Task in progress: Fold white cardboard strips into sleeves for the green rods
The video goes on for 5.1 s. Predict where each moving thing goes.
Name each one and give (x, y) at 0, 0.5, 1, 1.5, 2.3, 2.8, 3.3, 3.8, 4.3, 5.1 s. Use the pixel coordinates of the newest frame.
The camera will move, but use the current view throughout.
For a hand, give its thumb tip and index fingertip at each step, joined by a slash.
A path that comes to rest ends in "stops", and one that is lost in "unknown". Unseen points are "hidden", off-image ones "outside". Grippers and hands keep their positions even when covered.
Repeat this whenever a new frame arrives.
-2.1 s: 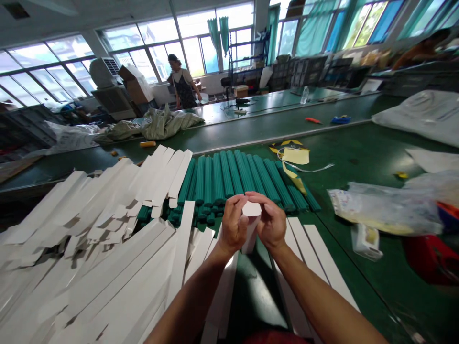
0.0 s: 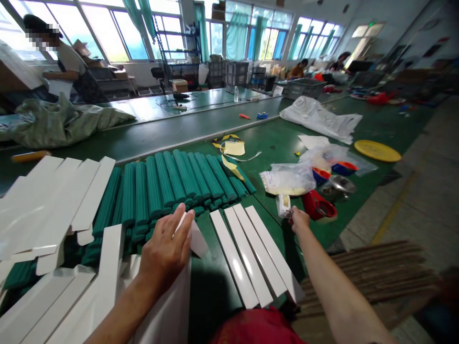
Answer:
white cardboard sleeve box: (196, 239) (190, 224) (86, 266) (47, 304) (74, 296) (166, 262) (202, 284) (181, 314) stops
white cardboard sleeve box: hidden hidden hidden hidden hidden hidden (188, 286) (181, 307) (164, 275) (151, 263)
left hand: (187, 229)/(193, 212) (186, 228)/(193, 210) (180, 229)/(185, 210) (179, 230)/(173, 205) (175, 243)/(179, 217) (164, 243)/(159, 227) (176, 339)/(181, 299) outside/(183, 312) (126, 318)/(134, 239) (168, 264)/(161, 245)
right hand: (292, 205)/(293, 207) (291, 203)/(289, 206) (279, 202)/(278, 205) (185, 224)/(189, 224) (179, 224)/(191, 226) (192, 245)/(202, 234) (207, 251)/(213, 235) (195, 280)/(175, 272) (168, 298)/(163, 284) (185, 213)/(188, 194)

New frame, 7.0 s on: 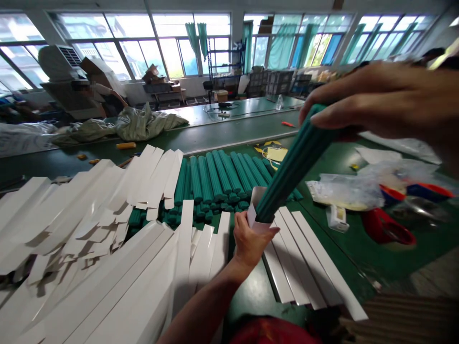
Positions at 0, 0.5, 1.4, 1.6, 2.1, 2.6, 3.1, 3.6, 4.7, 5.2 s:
white cardboard sleeve box: (260, 225) (248, 213) (247, 212) (244, 215) (244, 218) (246, 220) (251, 221) (257, 217) (255, 212) (249, 211)
bundle of green rods: (290, 164) (247, 203) hidden hidden hidden hidden hidden hidden hidden hidden
left hand: (277, 227)/(251, 214) (263, 212)/(237, 200) (242, 208)/(245, 195) (245, 209)/(244, 195) (247, 202)/(250, 190) (248, 209)/(251, 194) (244, 210)/(250, 195) (247, 210)/(256, 196) (246, 210)/(256, 194) (247, 204)/(251, 190)
right hand: (296, 127)/(303, 142) (264, 193)/(256, 193) (249, 195)/(248, 196) (257, 198)/(246, 193) (235, 216)/(241, 190) (234, 217)/(237, 197) (235, 217)/(236, 197) (337, 210)/(352, 213) (340, 214)/(338, 215) (279, 196)/(280, 198)

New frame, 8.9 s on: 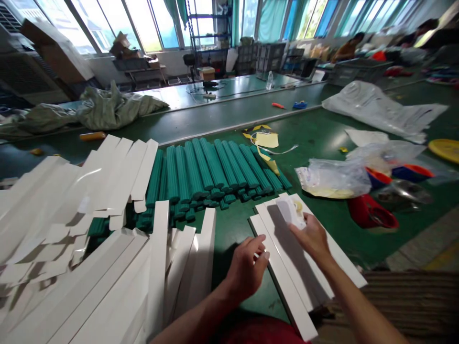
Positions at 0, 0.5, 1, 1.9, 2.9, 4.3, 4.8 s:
white cardboard sleeve box: (205, 256) (205, 256) (204, 271) (205, 226) (201, 224) (233, 223) (217, 218)
bundle of green rods: hidden hidden hidden hidden (219, 169) (251, 183) (204, 220)
small tape dispenser: (293, 213) (275, 233) (275, 237) stops
right hand: (291, 220)/(300, 212) (273, 244)/(285, 240) (206, 257)/(194, 248) (211, 257)/(222, 250) (214, 190)/(208, 176) (314, 105)/(262, 122) (210, 208)/(203, 207)

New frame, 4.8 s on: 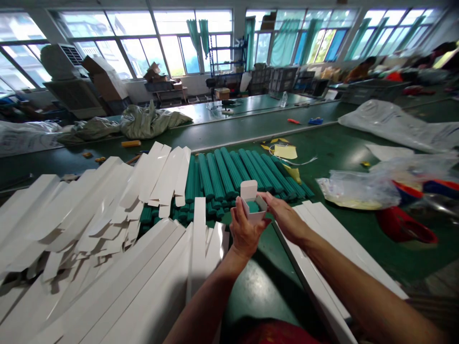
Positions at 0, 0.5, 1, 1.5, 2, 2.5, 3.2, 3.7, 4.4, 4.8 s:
white cardboard sleeve box: (253, 212) (250, 213) (248, 222) (248, 225) (249, 223) (254, 226) (253, 227) (249, 225) (247, 222) (244, 219)
left hand: (268, 219)/(237, 198) (245, 210)/(247, 201) (248, 212)/(246, 193) (249, 205)/(253, 193) (251, 211)/(254, 196) (245, 214)/(259, 197) (248, 215)/(259, 200) (248, 213)/(255, 196) (247, 210)/(251, 195) (245, 210)/(242, 191)
right hand: (266, 191)/(253, 195) (252, 197)/(246, 187) (264, 199)/(248, 193) (239, 216)/(245, 191) (241, 215)/(244, 191) (313, 232)/(318, 228) (309, 244)/(317, 251) (311, 248)/(315, 253) (267, 215)/(266, 219) (246, 198)/(245, 202)

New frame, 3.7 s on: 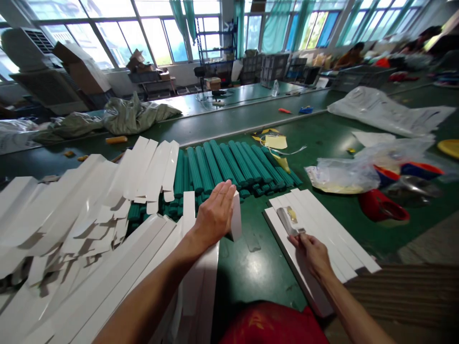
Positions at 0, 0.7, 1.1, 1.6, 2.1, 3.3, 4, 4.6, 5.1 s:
white cardboard sleeve box: (235, 216) (232, 213) (228, 211) (227, 208) (260, 241) (264, 244) stops
white cardboard sleeve box: hidden hidden (180, 225) (180, 225) (186, 240) (251, 216) (210, 212) (220, 193) (233, 196)
left hand: (232, 205)/(239, 188) (231, 202)/(234, 187) (229, 202)/(225, 183) (225, 211)/(227, 190) (202, 218)/(178, 203) (252, 242)/(238, 201) (223, 210)/(216, 203) (237, 196)/(221, 194) (246, 199)/(232, 194)
right hand: (297, 234)/(301, 238) (249, 205)/(249, 210) (229, 190)/(229, 194) (229, 197)/(234, 202) (246, 224)/(253, 220) (253, 242)/(241, 221) (235, 186)/(227, 174) unknown

